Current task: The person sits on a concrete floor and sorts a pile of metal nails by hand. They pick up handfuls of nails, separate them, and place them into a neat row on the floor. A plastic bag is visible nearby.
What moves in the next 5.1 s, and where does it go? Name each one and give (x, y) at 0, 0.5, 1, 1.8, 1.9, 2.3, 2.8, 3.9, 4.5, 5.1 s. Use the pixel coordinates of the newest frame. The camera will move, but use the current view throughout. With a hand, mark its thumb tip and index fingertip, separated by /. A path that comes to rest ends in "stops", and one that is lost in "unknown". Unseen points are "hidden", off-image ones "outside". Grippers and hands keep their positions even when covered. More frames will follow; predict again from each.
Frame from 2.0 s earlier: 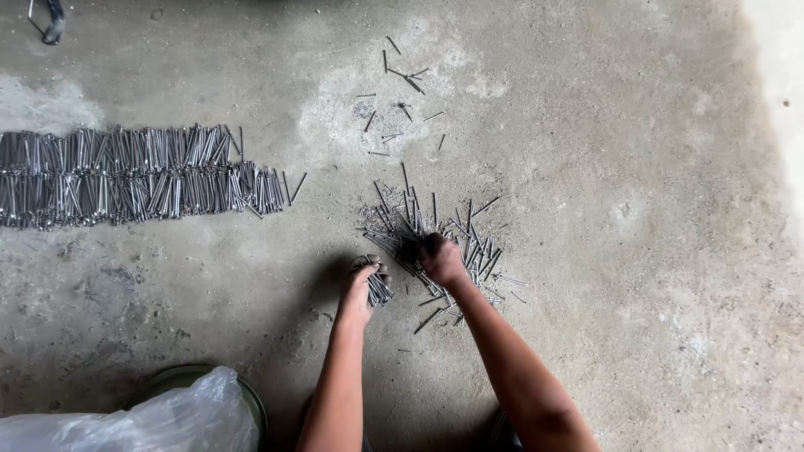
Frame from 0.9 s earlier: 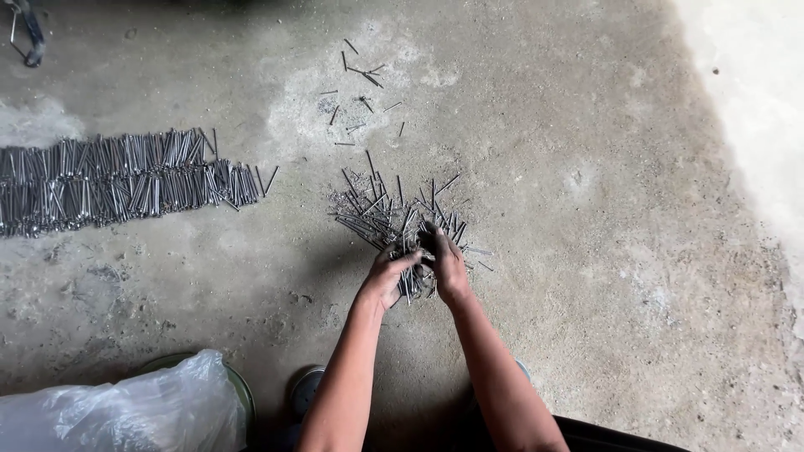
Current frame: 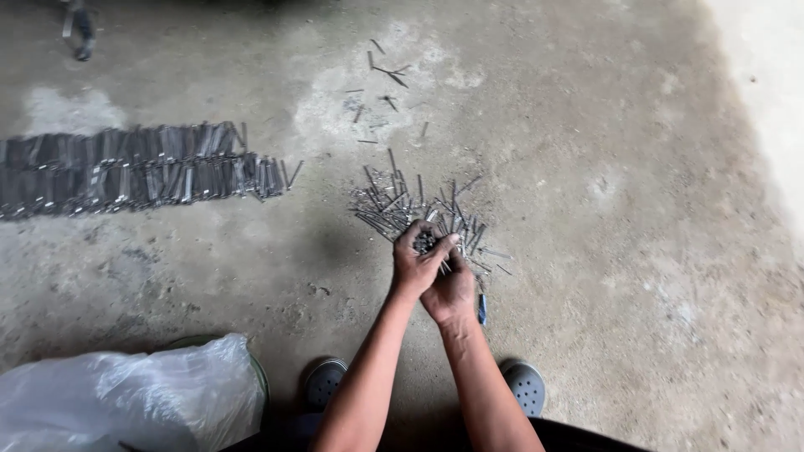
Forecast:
bunch of metal nails: (427, 245) (400, 247) (283, 193) (279, 170) (279, 170) (286, 173) stops
handful of metal nails: hidden hidden hidden hidden hidden hidden hidden (404, 232) (432, 245) (437, 246)
left hand: (453, 235)/(438, 235) (403, 231)/(392, 226) (296, 186)/(287, 177) (298, 171)/(279, 154) (296, 172)/(278, 154) (354, 174)/(372, 160) (368, 203)/(369, 205) (409, 234)/(416, 230) (423, 221)/(423, 222) (424, 220)/(436, 220)
right hand: (448, 249)/(429, 246) (418, 251)/(403, 249) (416, 258)/(412, 256) (397, 179)/(403, 179) (395, 184)/(403, 184) (419, 182)/(427, 182) (410, 202)/(414, 198) (457, 221)/(457, 225) (447, 236)/(452, 244) (443, 220)/(450, 204)

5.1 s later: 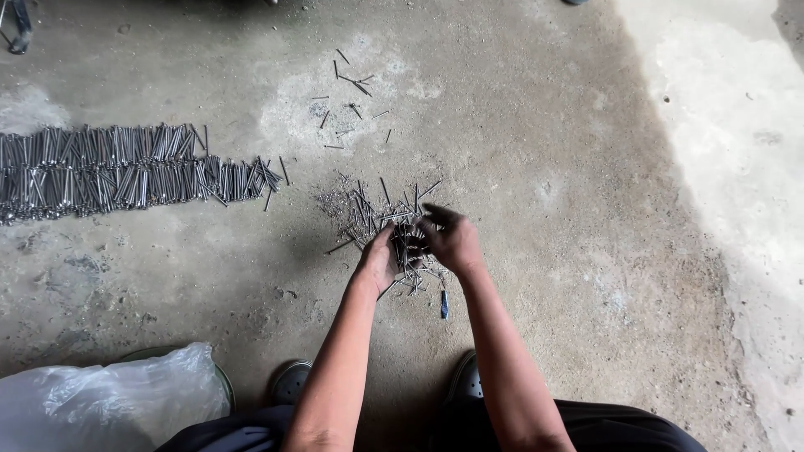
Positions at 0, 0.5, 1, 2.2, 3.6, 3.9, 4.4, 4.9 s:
handful of metal nails: (406, 246) (389, 239) (388, 237) (353, 263) (365, 280) (338, 275) (339, 249) (346, 250)
left hand: (393, 222)/(403, 222) (390, 204)/(400, 231) (378, 210)/(389, 207) (344, 248)/(349, 246) (354, 250)/(363, 256) (342, 253)/(340, 258) (350, 246)/(350, 246) (350, 245)/(349, 249)
right hand: (412, 220)/(418, 205) (424, 230)/(394, 232) (415, 221)/(382, 221) (402, 290)/(401, 280) (402, 249)/(406, 244) (366, 225)/(372, 221) (376, 208)/(378, 206) (361, 234)/(368, 228)

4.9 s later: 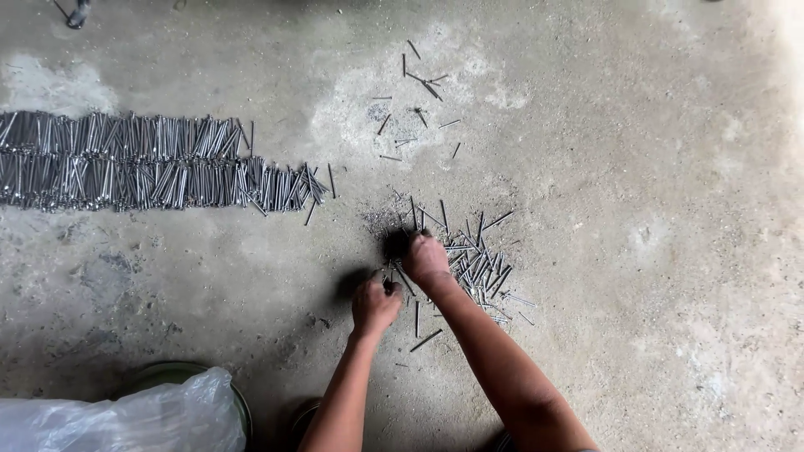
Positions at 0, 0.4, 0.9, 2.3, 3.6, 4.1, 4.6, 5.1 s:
handful of metal nails: (387, 288) (380, 304) (379, 303) (391, 296) (400, 298) (404, 305) (403, 309) (389, 305)
left hand: (392, 282)/(391, 285) (383, 288)/(386, 275) (377, 282)/(373, 277) (361, 267)/(388, 274) (374, 275)/(396, 272) (374, 271)/(406, 281) (396, 284)/(407, 277) (370, 276)/(384, 277)
right hand: (405, 257)/(414, 250) (420, 223)/(428, 214) (434, 224)/(441, 220) (447, 258)/(435, 268) (416, 290)/(411, 288) (441, 286)/(424, 278) (475, 265)/(477, 261) (487, 249)/(496, 247)

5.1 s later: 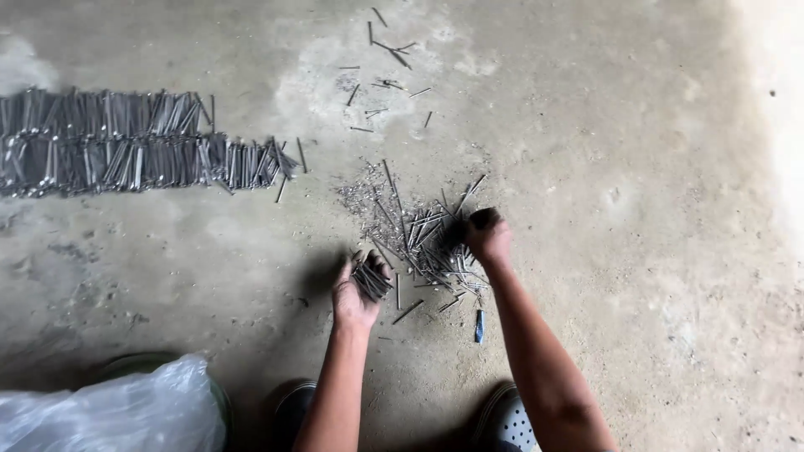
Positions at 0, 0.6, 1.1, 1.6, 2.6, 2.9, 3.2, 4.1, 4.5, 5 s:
handful of metal nails: (369, 280) (384, 283) (383, 275) (409, 270) (377, 269) (381, 268) (373, 273) (349, 275) (355, 275) (447, 230)
left hand: (349, 252)/(363, 252) (361, 255)/(381, 253) (368, 249)/(383, 246) (397, 239)/(412, 248) (356, 243)/(374, 243) (360, 240)/(380, 243) (360, 245)/(369, 246) (329, 248)/(342, 251) (335, 243)/(350, 248) (450, 201)/(452, 213)
right hand: (466, 221)/(475, 218) (455, 196)/(472, 202) (467, 207)/(468, 210) (436, 236)/(435, 231) (428, 240)/(434, 223) (425, 244)/(421, 234) (441, 241)/(443, 235) (385, 263)/(390, 246) (395, 261)/(408, 252) (474, 223)/(452, 223)

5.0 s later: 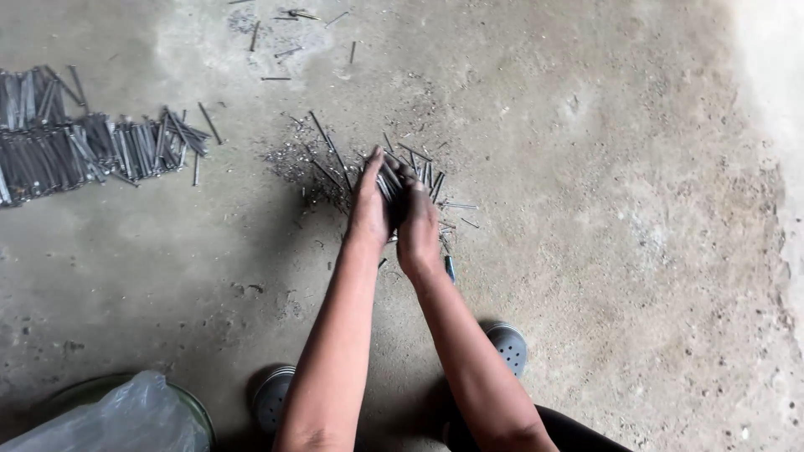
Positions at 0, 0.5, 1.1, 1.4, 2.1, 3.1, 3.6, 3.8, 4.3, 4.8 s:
handful of metal nails: (391, 183) (367, 213) (369, 219) (379, 220) (374, 207) (350, 230) (349, 229) (348, 236) (366, 210) (347, 229)
left hand: (387, 149)/(393, 162) (345, 174)/(355, 185) (354, 195)/(372, 156) (364, 194)/(384, 161) (346, 178)/(373, 179) (307, 205)/(337, 210) (320, 200)/(339, 206) (321, 202)/(336, 202) (341, 173)/(359, 181) (330, 189)/(341, 195)
right hand: (417, 170)/(396, 174) (418, 187)/(434, 187) (440, 192)/(442, 191) (400, 200)/(402, 193) (398, 205)/(376, 194) (378, 224)/(375, 210) (415, 174)/(416, 148) (415, 173)/(417, 163) (416, 185)/(412, 185) (403, 131)/(408, 128)

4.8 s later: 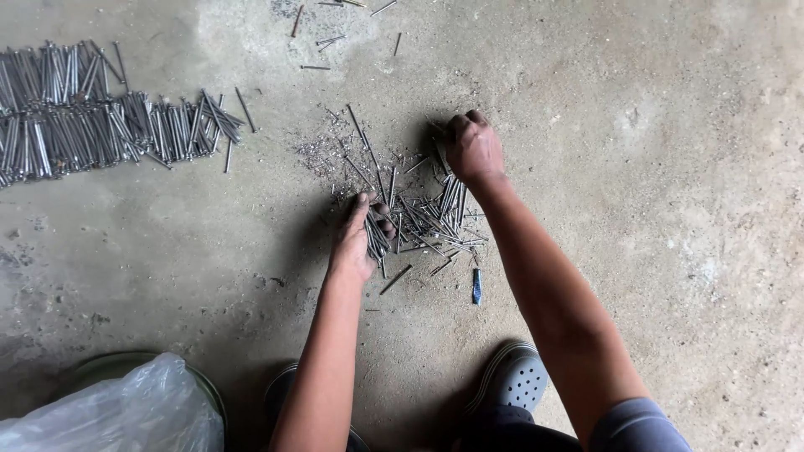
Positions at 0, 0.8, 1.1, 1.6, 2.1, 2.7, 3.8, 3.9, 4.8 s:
handful of metal nails: (376, 235) (380, 204) (378, 203) (331, 226) (328, 225) (343, 235) (425, 199) (425, 210) (424, 258)
left hand: (362, 191)/(373, 198) (389, 192)/(381, 194) (387, 200)/(385, 201) (326, 193)/(325, 178) (308, 194)/(314, 190) (314, 205)/(332, 195) (412, 175)/(421, 134) (409, 186)/(426, 140) (415, 231)/(449, 189)
right hand: (443, 134)/(448, 132) (409, 123)/(413, 123) (376, 137)/(383, 134) (353, 138)/(374, 128) (354, 187)/(366, 173) (396, 181)/(407, 180) (458, 194)/(451, 197) (459, 202)/(452, 201) (447, 242)/(443, 236)

